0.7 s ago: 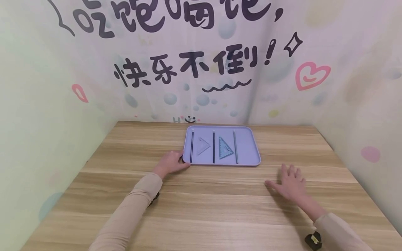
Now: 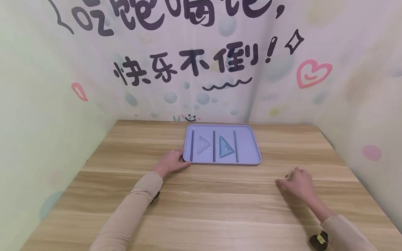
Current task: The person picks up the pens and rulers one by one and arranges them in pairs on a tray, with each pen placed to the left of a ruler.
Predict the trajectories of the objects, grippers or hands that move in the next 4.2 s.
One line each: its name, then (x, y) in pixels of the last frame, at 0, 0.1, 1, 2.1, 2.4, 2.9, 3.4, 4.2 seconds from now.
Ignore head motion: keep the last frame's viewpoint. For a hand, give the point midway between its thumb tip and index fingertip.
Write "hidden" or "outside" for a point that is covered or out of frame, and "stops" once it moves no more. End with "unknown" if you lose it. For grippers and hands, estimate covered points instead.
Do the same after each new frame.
clear triangular ruler: (288, 177) (288, 177) (288, 177) (271, 172) (266, 165) (260, 160) (255, 156) (251, 153)
right hand: (282, 181) (283, 183) (287, 180) (274, 165) (270, 159) (264, 154) (260, 149) (255, 146)

